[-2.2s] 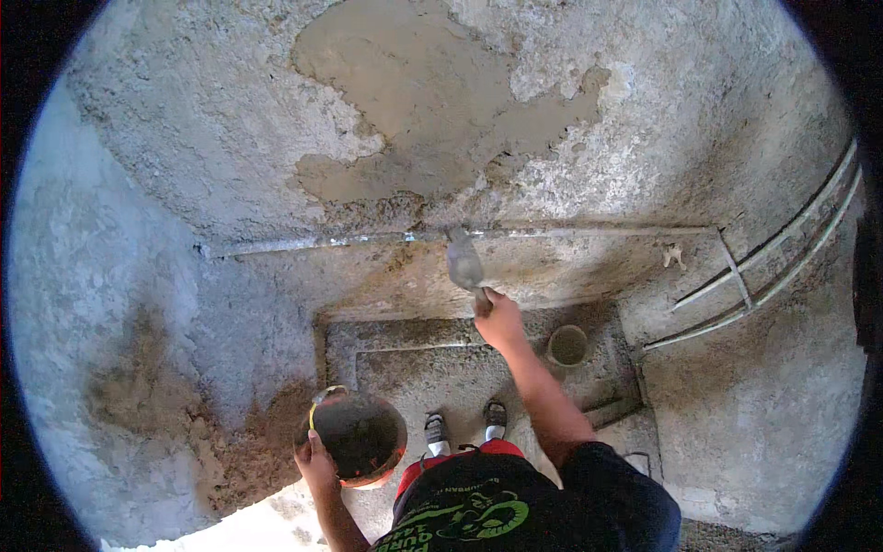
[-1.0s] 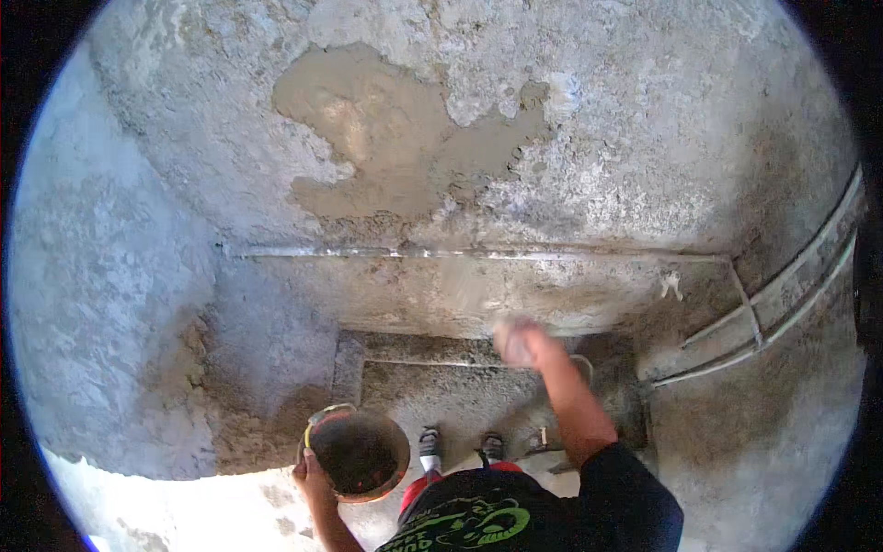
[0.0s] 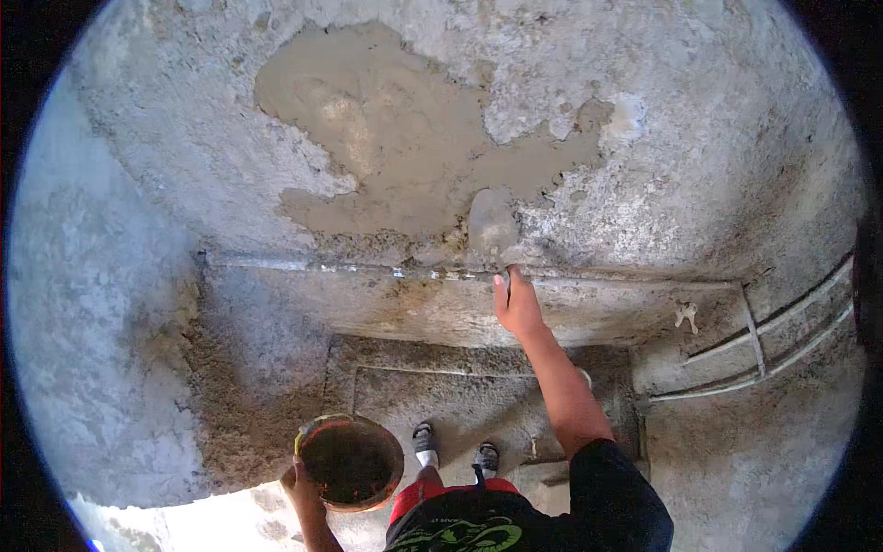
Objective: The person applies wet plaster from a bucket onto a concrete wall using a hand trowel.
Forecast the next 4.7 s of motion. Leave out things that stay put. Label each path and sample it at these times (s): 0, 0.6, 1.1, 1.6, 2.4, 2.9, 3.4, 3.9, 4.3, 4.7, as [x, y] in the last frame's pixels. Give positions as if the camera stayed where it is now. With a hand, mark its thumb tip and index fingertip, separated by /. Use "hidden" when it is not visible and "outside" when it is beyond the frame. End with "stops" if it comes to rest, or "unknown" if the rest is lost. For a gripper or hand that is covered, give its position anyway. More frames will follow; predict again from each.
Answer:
orange plaster bucket with yellow handle: [349, 462] [342, 444] [363, 462] [351, 456] [386, 450] [427, 431] [418, 426] [443, 433] [448, 421] [411, 435]
pointed metal hand trowel: [493, 229] [484, 234] [524, 243] [499, 214] [485, 401] [490, 449] [524, 394] [503, 446] [490, 464] [512, 434]
left hand: [295, 457]/[310, 477] [296, 438]/[309, 443] [310, 452]/[325, 467] [303, 450]/[317, 452] [339, 439]/[346, 463] [362, 405]/[371, 436] [358, 405]/[364, 440] [399, 379]/[394, 408] [423, 363]/[415, 388] [354, 401]/[363, 431]
right hand: [498, 280]/[508, 271] [501, 289]/[516, 276] [513, 289]/[519, 286] [504, 270]/[511, 266] [527, 420]/[538, 406] [533, 463]/[536, 466] [562, 442]/[563, 420] [545, 438]/[543, 425] [542, 459]/[537, 447] [590, 445]/[578, 416]

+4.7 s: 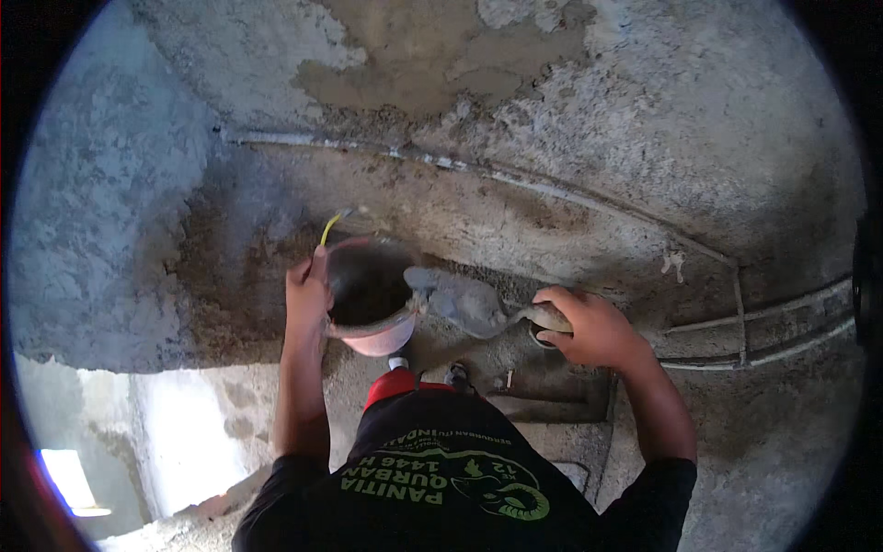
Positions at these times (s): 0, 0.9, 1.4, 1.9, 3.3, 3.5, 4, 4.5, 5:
orange plaster bucket with yellow handle: [370, 293] [295, 349] [312, 329] [320, 319] [312, 318] [299, 309] [285, 292] [305, 295] [301, 295]
pointed metal hand trowel: [468, 305] [453, 288] [481, 258] [605, 395] [488, 81] [470, 119] [517, 96] [531, 142] [442, 145]
left hand: [322, 247]/[324, 280] [241, 329]/[256, 344] [259, 309]/[271, 324] [270, 300]/[277, 325] [258, 298]/[264, 319] [255, 283]/[262, 301] [247, 267]/[255, 282] [264, 264]/[264, 285] [264, 266]/[264, 287]
right hand: [547, 338]/[539, 301] [461, 321]/[462, 324] [497, 299]/[514, 293] [525, 269]/[533, 259] [475, 142]/[494, 134] [475, 170]/[494, 163] [494, 149]/[514, 147] [491, 188]/[503, 188] [458, 191]/[477, 182]

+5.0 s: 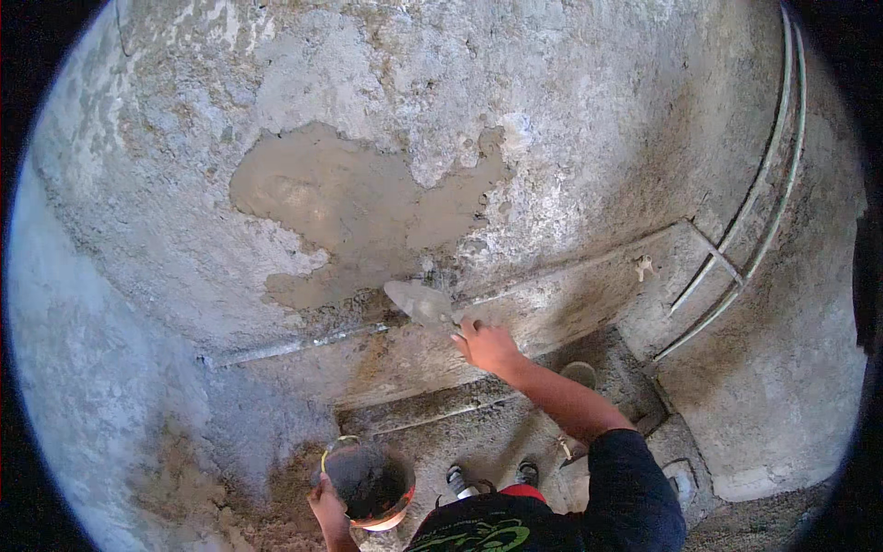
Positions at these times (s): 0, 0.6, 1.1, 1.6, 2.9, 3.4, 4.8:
orange plaster bucket with yellow handle: [368, 484] [395, 497] [406, 509] [430, 490] [408, 491] [377, 525] [406, 534]
pointed metal hand trowel: [424, 305] [498, 224] [467, 297] [578, 450] [445, 457] [405, 494] [472, 295]
left hand: [320, 475]/[330, 493] [337, 494]/[352, 508] [353, 508]/[366, 514] [386, 481]/[397, 491] [396, 464]/[380, 485] [365, 470]/[355, 488] [348, 537]/[361, 549]
right hand: [458, 336]/[468, 320] [500, 276]/[514, 266] [496, 340]/[504, 328] [588, 480]/[595, 472] [493, 469]/[493, 463] [430, 521]/[432, 514] [494, 351]/[496, 336]

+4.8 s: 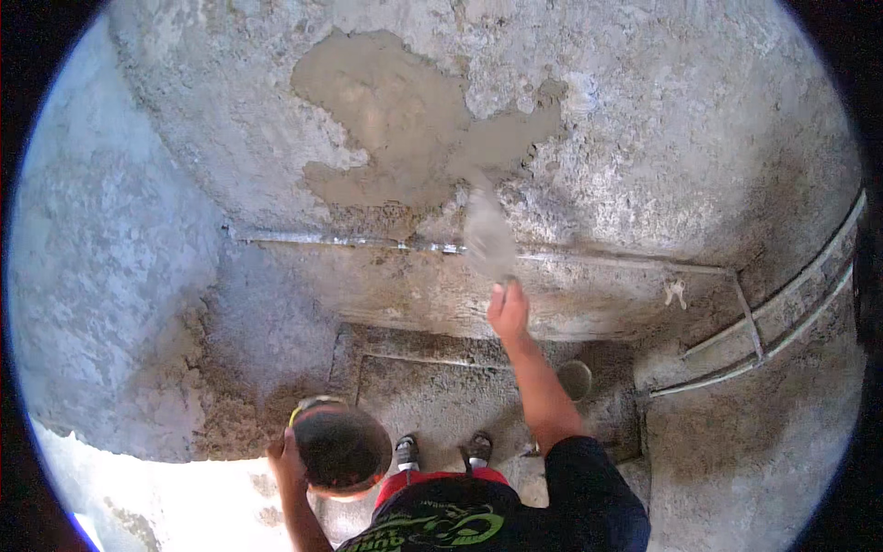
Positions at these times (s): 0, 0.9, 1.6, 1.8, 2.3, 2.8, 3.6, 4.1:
orange plaster bucket with yellow handle: [339, 450] [326, 431] [326, 446] [326, 440] [336, 442] [341, 431] [290, 429] [317, 374]
pointed metal hand trowel: [490, 240] [490, 203] [483, 218] [455, 205] [515, 425] [479, 170] [508, 413] [472, 171]
left hand: [285, 431]/[292, 448] [277, 427]/[288, 440] [286, 437]/[301, 445] [284, 433]/[299, 435] [283, 427]/[296, 446] [288, 422]/[295, 444] [260, 405]/[264, 419] [266, 353]/[272, 372]
right hand: [492, 302]/[500, 289] [478, 266]/[496, 251] [475, 273]/[492, 260] [471, 261]/[479, 247] [494, 443]/[505, 436] [472, 233]/[487, 220] [489, 444]/[501, 442] [468, 227]/[484, 222]

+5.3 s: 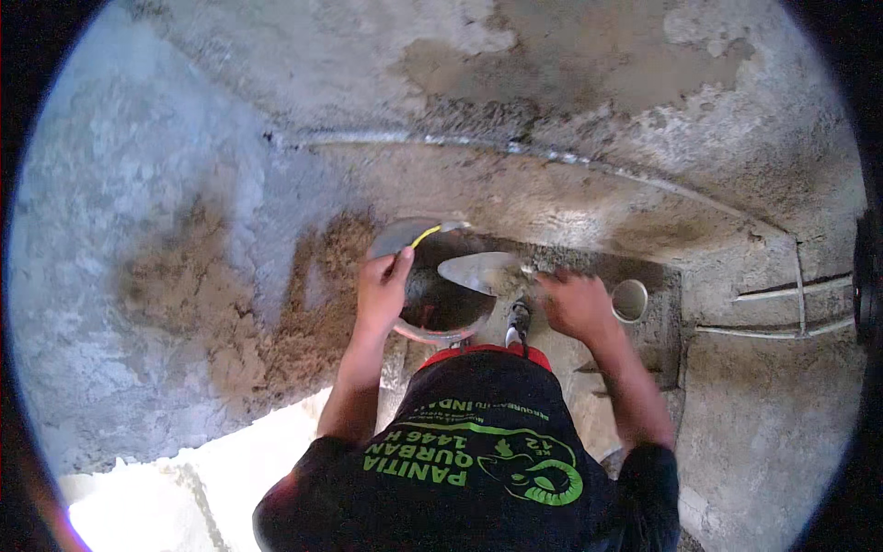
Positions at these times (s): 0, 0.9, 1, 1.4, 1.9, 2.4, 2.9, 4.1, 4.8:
orange plaster bucket with yellow handle: [433, 282] [450, 351] [459, 346] [481, 314] [534, 338] [517, 350] [451, 359] [428, 364] [437, 361]
pointed metal hand trowel: [486, 273] [466, 365] [469, 373] [536, 339] [653, 334] [669, 167] [590, 253] [650, 111] [667, 108]
left hand: [406, 253]/[400, 279] [460, 290]/[438, 309] [467, 299]/[441, 317] [466, 292]/[448, 321] [477, 300]/[475, 341] [460, 329]/[463, 359] [397, 341]/[407, 369] [371, 355]/[379, 375] [379, 342]/[385, 366]
right hand: [548, 302]/[543, 280] [496, 379]/[495, 367] [511, 383]/[505, 367] [601, 360]/[596, 340] [702, 304]/[714, 290] [647, 237]/[653, 228] [597, 307]/[602, 305] [618, 163]/[642, 157] [649, 167]/[661, 162]

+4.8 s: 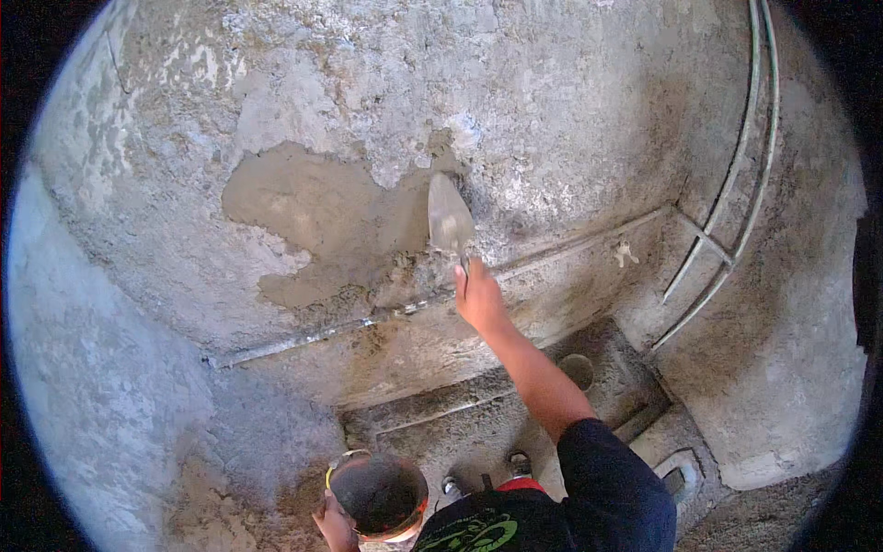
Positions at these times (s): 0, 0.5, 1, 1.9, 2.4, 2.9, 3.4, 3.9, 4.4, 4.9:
orange plaster bucket with yellow handle: [378, 497] [390, 486] [398, 495] [430, 471] [451, 444] [441, 498] [432, 526] [417, 479] [425, 490] [380, 469]
pointed metal hand trowel: [450, 221] [455, 254] [443, 229] [550, 418] [512, 424] [448, 479] [445, 546] [475, 448] [639, 407] [493, 353]
left hand: [325, 493]/[336, 510] [335, 484]/[346, 503] [345, 499]/[358, 512] [374, 463]/[389, 475] [395, 437]/[403, 463] [387, 465]/[391, 489] [402, 487]/[400, 511] [365, 490]/[378, 513] [359, 477]/[375, 494] [331, 477]/[348, 491]
right hand: [459, 276]/[471, 263] [456, 298]/[466, 295] [458, 275]/[467, 267] [572, 435]/[574, 424] [562, 437]/[561, 421] [456, 497]/[451, 485] [482, 534]/[478, 526] [547, 434]/[529, 420] [588, 362]/[592, 323] [504, 384]/[510, 379]

